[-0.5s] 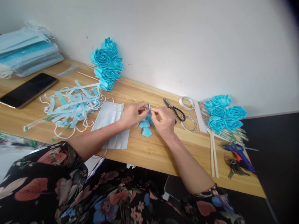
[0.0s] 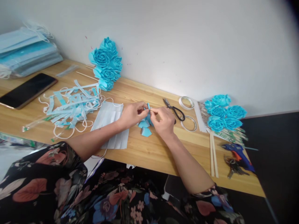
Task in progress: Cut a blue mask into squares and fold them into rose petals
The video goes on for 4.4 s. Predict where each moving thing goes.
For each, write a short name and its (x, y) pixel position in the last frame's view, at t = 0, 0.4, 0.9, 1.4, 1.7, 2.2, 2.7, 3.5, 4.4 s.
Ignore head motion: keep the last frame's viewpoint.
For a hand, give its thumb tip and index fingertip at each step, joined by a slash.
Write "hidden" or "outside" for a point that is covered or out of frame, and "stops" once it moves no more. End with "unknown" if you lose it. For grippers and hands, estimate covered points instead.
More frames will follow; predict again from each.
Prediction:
folded blue petal: (149, 106) (149, 107) (149, 106) (154, 105) (154, 103) (154, 103) (156, 100) (152, 103) (151, 107)
small white tape backing: hidden hidden (148, 108) (128, 78) hidden hidden hidden hidden hidden
left hand: (148, 111)/(146, 113) (146, 111)/(145, 113) (148, 109)/(147, 112) (128, 82)/(128, 85) (91, 80)/(95, 81) (118, 90)/(118, 83) (159, 104)/(151, 105) (151, 110)/(150, 112) (145, 111)/(148, 112)
right hand: (153, 111)/(150, 113) (153, 111)/(149, 113) (155, 110)/(152, 112) (159, 106)/(156, 107) (159, 105)/(156, 106) (161, 106)/(157, 106) (165, 105)/(158, 109) (154, 110)/(152, 113) (151, 112)/(149, 117)

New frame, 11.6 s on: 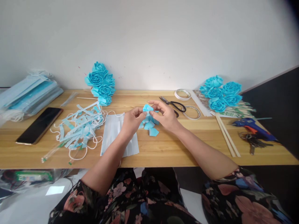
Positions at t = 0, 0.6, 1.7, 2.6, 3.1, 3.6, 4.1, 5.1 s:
folded blue petal: (148, 109) (145, 107) (145, 108) (144, 107) (140, 105) (136, 102) (124, 97) (134, 95)
small white tape backing: hidden hidden hidden (149, 109) (158, 95) hidden hidden hidden
left hand: (147, 113)/(144, 116) (146, 111)/(144, 115) (146, 112)/(145, 116) (144, 111)/(143, 117) (139, 109)/(139, 115) (132, 102)/(135, 107) (124, 102)/(122, 108) (131, 99)/(129, 105)
right hand: (150, 112)/(147, 103) (151, 111)/(149, 113) (151, 111)/(148, 114) (153, 109)/(150, 112) (162, 96)/(160, 99) (99, 109)/(95, 111) (151, 96)/(147, 93) (152, 103)/(149, 98)

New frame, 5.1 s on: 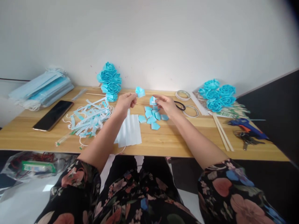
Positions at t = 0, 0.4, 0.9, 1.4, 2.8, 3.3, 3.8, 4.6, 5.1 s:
folded blue petal: (140, 92) (135, 104) stops
folded blue petal: (153, 101) (151, 105) (147, 105) (146, 107) (148, 107) (148, 107) (146, 109) (147, 107) (148, 106)
left hand: (137, 96)/(135, 100) (130, 103)/(130, 105) (148, 107)/(146, 108) (146, 103)/(145, 106) (149, 105)/(146, 109) (149, 104)/(146, 110) (145, 102)/(143, 109) (145, 102)/(143, 107) (145, 107)/(146, 110)
right hand: (155, 101)/(152, 96) (153, 105)/(151, 101) (151, 106)/(148, 101) (149, 110)/(146, 102) (149, 109)/(149, 115) (148, 109)/(149, 115) (151, 107)/(148, 105) (149, 108)/(149, 110) (150, 108)/(148, 108)

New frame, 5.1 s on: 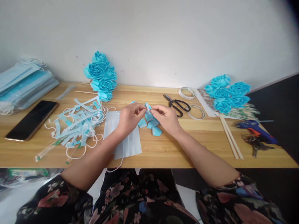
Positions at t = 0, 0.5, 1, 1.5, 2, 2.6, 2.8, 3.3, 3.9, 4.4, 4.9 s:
small white tape backing: hidden hidden hidden hidden hidden (125, 92) (100, 103) (124, 105) hidden hidden hidden
left hand: (145, 110)/(146, 113) (147, 111)/(148, 114) (145, 112)/(147, 114) (144, 114)/(146, 116) (143, 112)/(146, 115) (121, 95)/(122, 98) (97, 104)/(95, 109) (120, 108)/(122, 108) (115, 105)/(115, 102) (121, 120)/(125, 118) (117, 108)/(119, 107)
right hand: (151, 111)/(148, 111) (150, 112)/(148, 112) (151, 113)/(148, 113) (150, 114)/(148, 114) (150, 113)/(148, 114) (152, 109)/(150, 110) (152, 109)/(150, 109) (152, 108)/(150, 108) (156, 106)/(152, 106) stops

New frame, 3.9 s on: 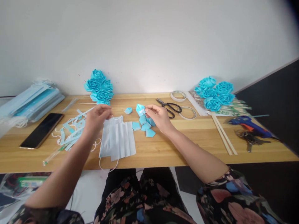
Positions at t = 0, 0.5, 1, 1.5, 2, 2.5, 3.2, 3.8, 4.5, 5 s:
left hand: (111, 111)/(111, 109) (117, 124)/(121, 123) (113, 115)/(116, 114) (105, 115)/(109, 115) (142, 109)/(140, 114) (139, 109)/(138, 114) (140, 113)/(140, 115) (140, 114)/(141, 114) (138, 115)/(141, 117) (140, 114)/(141, 117)
right hand: (145, 110)/(143, 110) (145, 110)/(143, 109) (145, 109)/(143, 109) (145, 110)/(143, 110) (145, 110)/(143, 109) (143, 112)/(141, 113) (144, 112)/(143, 115) (144, 114)/(143, 117) stops

